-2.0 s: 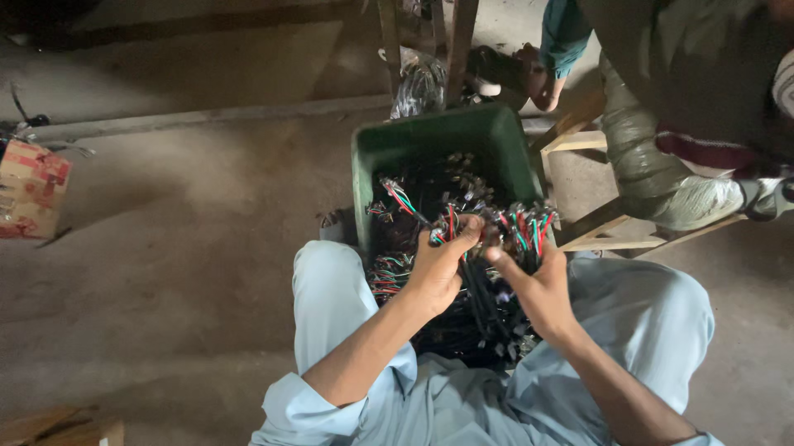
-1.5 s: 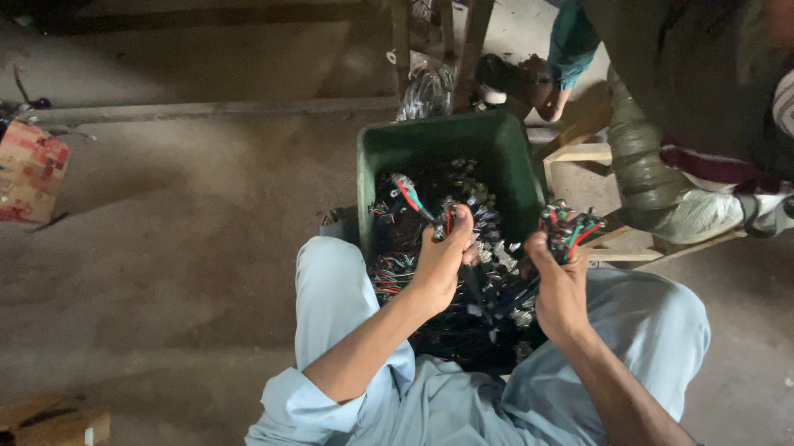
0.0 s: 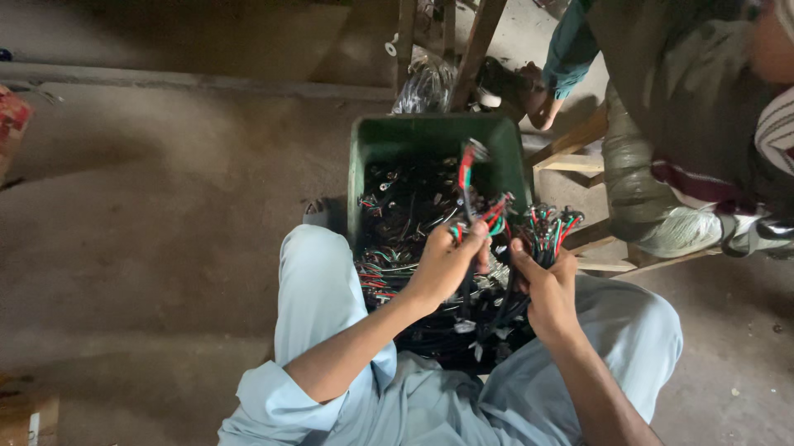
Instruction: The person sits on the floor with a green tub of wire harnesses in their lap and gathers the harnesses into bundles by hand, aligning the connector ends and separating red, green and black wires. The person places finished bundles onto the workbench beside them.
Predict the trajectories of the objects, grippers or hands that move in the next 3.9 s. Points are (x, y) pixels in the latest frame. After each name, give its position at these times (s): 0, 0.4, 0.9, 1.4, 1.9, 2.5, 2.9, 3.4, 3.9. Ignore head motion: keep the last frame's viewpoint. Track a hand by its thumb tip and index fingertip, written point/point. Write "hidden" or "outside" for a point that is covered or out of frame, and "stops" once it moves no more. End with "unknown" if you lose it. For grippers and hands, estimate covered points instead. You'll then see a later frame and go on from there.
small bundle of black wire harnesses: (533, 260) (530, 262) (525, 258) (530, 259) (531, 262) (547, 262) (519, 261) (506, 247) (548, 261)
few black harnesses with red and green wires: (471, 229) (459, 221) (466, 215) (500, 249) (498, 252) hidden hidden hidden hidden
left hand: (484, 223)/(486, 241) (474, 220)/(474, 230) (470, 214)/(475, 226) (502, 247)/(513, 256) (500, 252)/(499, 253) (502, 263)/(500, 268) (457, 206)/(502, 220) (474, 221)/(492, 211) (444, 220)/(467, 241)
right hand: (514, 245)/(518, 255) (517, 246)/(510, 248) (499, 247)/(499, 254) (514, 245)/(511, 252) (513, 249)/(514, 247) (532, 247)/(536, 242) (498, 257)/(499, 244) (481, 244)/(482, 230) (527, 232)/(541, 235)

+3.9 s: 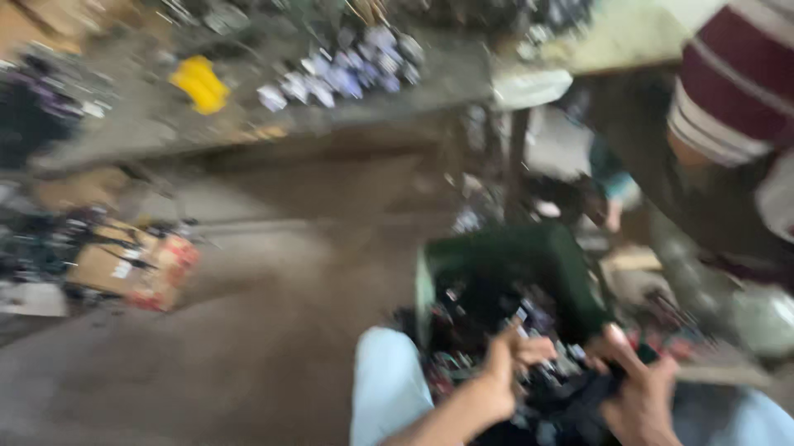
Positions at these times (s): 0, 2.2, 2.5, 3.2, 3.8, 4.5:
small bundle of black wire harnesses: (627, 369) (333, 34) (333, 34) hidden hidden hidden
left hand: (518, 327)/(548, 349) outside/(273, 29) (361, 66)/(356, 69) (476, 357)/(466, 343) (499, 372)/(475, 353) (531, 393)/(492, 362)

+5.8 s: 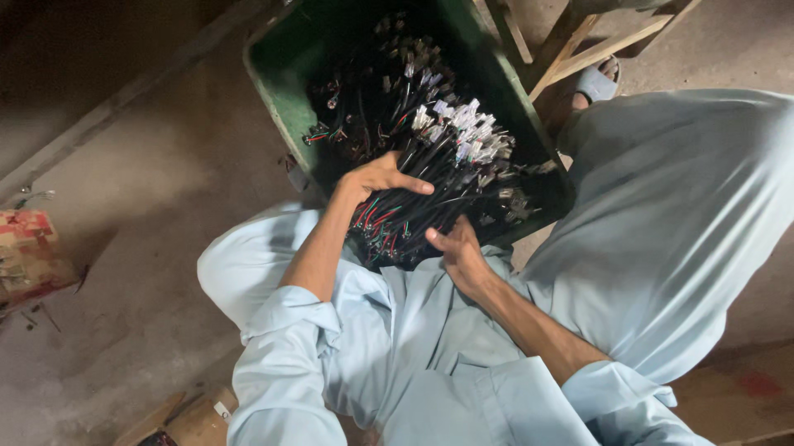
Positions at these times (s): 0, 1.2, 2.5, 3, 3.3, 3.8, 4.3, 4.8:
large bundle of black harnesses with white connectors: (424, 180) (382, 187) (346, 203) (357, 196) (356, 199) (314, 200) (288, 204) (410, 167)
left hand: (427, 195)/(432, 164) (355, 234)/(357, 169) (307, 207)/(319, 202) (331, 192)/(340, 193) (334, 196)/(337, 195) (280, 231)/(289, 209) (264, 264)/(272, 207) (389, 168)/(386, 155)
right hand: (429, 235)/(434, 208) (345, 256)/(394, 180) (317, 232)/(365, 185) (328, 218)/(375, 180) (330, 222)/(368, 183) (303, 246)/(354, 181) (291, 259)/(333, 159) (414, 206)/(396, 165)

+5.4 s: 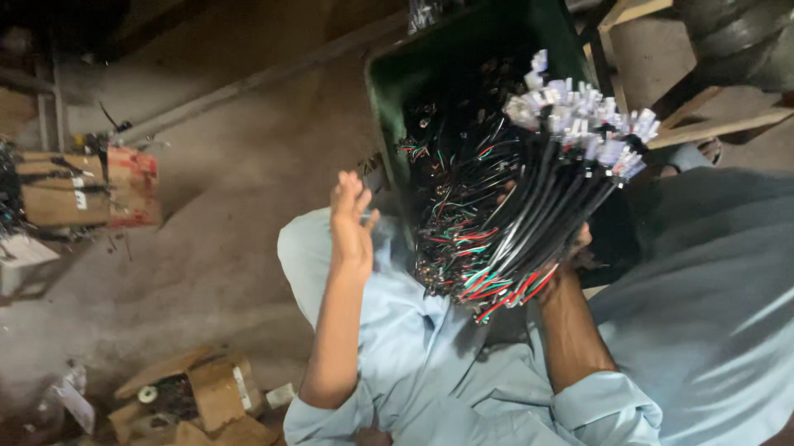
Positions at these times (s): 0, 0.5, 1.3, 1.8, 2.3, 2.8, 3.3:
large bundle of black harnesses with white connectors: (546, 204) (640, 191) outside (678, 201) (587, 196) (555, 203) (538, 170)
left hand: (341, 182)/(351, 173) (450, 200)/(493, 229) (489, 187)/(496, 171) (486, 201)/(461, 157) (553, 213)/(480, 146) (572, 250)/(474, 173) (534, 236)/(506, 159)
right hand: (591, 228)/(528, 173) (641, 248)/(573, 196) (727, 269)/(660, 223) (659, 240)/(614, 204) (608, 220)/(576, 192) (584, 215)/(557, 188) (571, 196)/(568, 126)

